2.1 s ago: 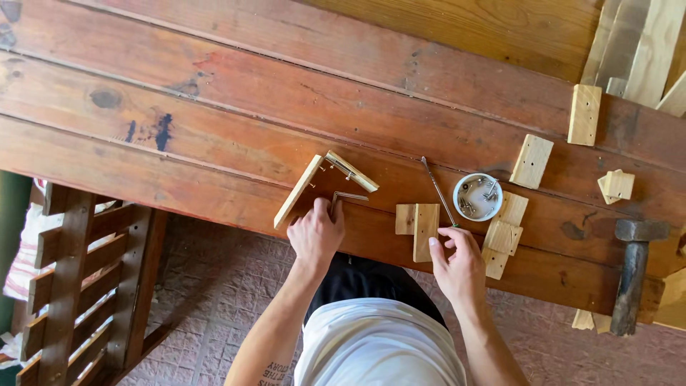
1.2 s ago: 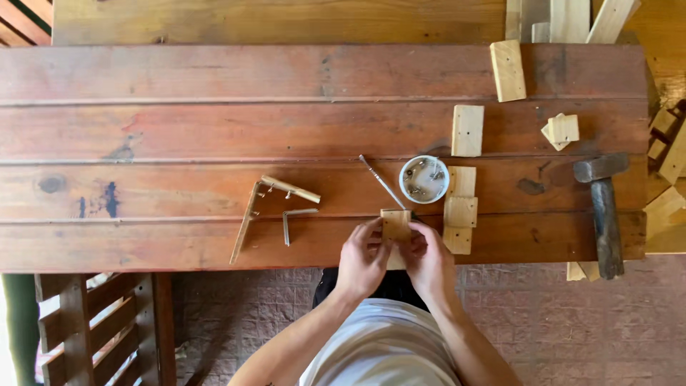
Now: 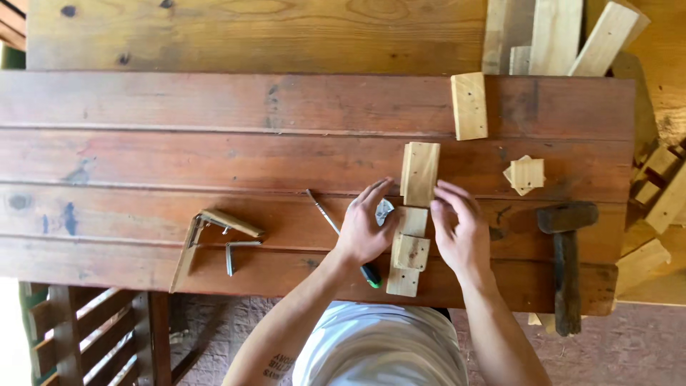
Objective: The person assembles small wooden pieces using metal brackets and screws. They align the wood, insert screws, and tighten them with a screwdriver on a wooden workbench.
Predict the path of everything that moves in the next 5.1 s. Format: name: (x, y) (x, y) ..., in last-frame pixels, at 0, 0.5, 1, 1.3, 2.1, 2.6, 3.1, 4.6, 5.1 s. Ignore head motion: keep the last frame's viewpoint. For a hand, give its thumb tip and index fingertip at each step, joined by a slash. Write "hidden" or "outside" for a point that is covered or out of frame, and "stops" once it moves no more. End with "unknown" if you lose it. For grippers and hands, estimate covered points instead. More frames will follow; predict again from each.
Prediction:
screwdriver with green and black handle: (340, 234) (340, 234) (340, 234) (340, 234) (340, 234) (340, 234) (340, 234) (352, 249) (351, 244)
L-shaped wooden assembly with metal bracket: (204, 225) (204, 225) (210, 222) (218, 219) (275, 241) (288, 234) (292, 221) (293, 200) (293, 200)
left hand: (396, 212)/(391, 180) (237, 264)/(229, 240) (191, 280)/(188, 261) (169, 263)/(170, 249) (267, 235)/(263, 223) (274, 238)/(260, 225) (316, 248)/(312, 232) (317, 229)/(314, 209) (317, 228)/(312, 209)
right hand: (434, 203)/(434, 189) (284, 239)/(286, 234) (244, 233)/(244, 222) (266, 230)/(269, 217) (300, 242)/(312, 218) (294, 216)/(292, 204) (304, 235)/(304, 213) (341, 268)/(366, 251) (331, 258)/(364, 248)

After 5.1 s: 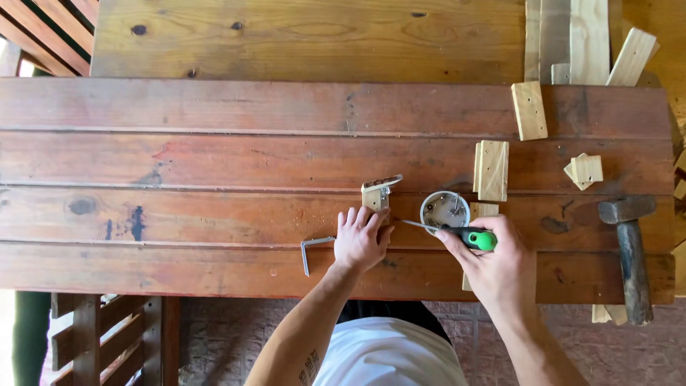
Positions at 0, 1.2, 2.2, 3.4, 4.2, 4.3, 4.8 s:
screwdriver with green and black handle: (450, 232) (436, 228) (418, 259) (436, 222) (436, 207) (433, 210) (437, 221)
right hand: (443, 241)/(476, 230) (425, 224)/(467, 229) (419, 261)/(432, 242) (435, 241)/(450, 223) (451, 224)/(462, 201) (455, 226)/(451, 205) (460, 241)/(452, 232)

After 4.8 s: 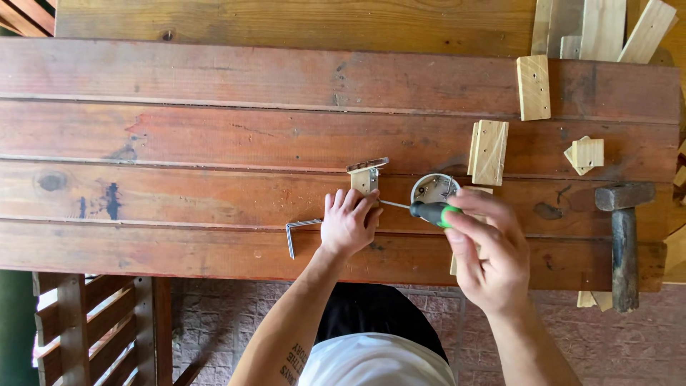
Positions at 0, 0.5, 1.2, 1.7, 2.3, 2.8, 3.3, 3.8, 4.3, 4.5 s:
screwdriver with green and black handle: (424, 211) (420, 215) (451, 208) (400, 206) (395, 191) (395, 191) (437, 202) (469, 228) (437, 225) (438, 226)
L-shaped wooden assembly with metal bracket: (364, 179) (364, 179) (364, 179) (364, 179) (364, 179) (369, 179) (370, 193) (379, 200) stops
right hand: (451, 228)/(443, 217) (442, 232)/(451, 223) (454, 244)/(472, 241) (400, 236)/(414, 231) (380, 202)/(384, 204) (424, 218)/(433, 211) (443, 222)/(463, 215) (484, 238)/(504, 223) (454, 229)/(462, 213) (454, 230)/(462, 217)

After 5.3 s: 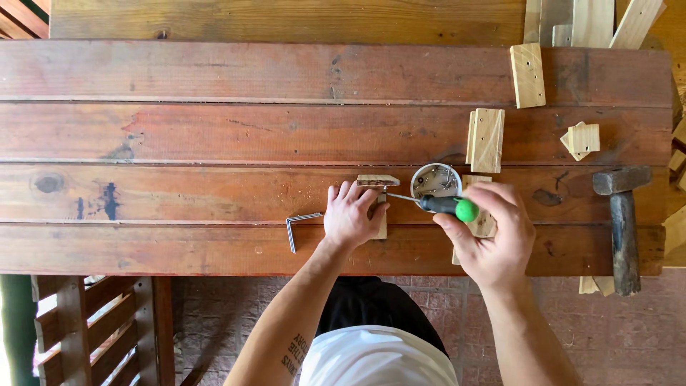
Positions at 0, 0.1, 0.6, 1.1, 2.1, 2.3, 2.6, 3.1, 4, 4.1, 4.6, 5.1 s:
screwdriver with green and black handle: (431, 203) (430, 200) (427, 202) (426, 200) (332, 255) (306, 240) (317, 245) (473, 214) (440, 205) (438, 200) (442, 195) (430, 205)
right hand: (438, 215)/(470, 183) (440, 214)/(463, 191) (448, 215)/(447, 189) (443, 215)/(442, 201) (383, 237)/(389, 219) (329, 248)/(326, 239) (348, 240)/(330, 233) (446, 213)/(437, 213) (418, 198)/(419, 197) (413, 200)/(418, 196) (421, 197)/(419, 182) (408, 204)/(404, 191)

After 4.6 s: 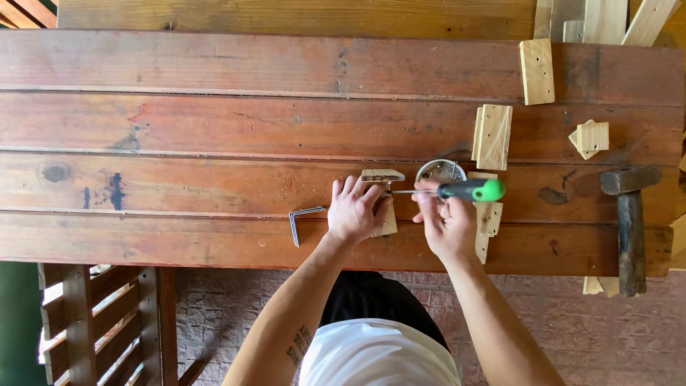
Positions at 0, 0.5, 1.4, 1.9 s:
screwdriver with green and black handle: (446, 191) (433, 201) (405, 182) (405, 182)
right hand: (425, 193)/(423, 178) (411, 200)/(407, 187) (394, 195)/(399, 191) (407, 196)/(404, 190)

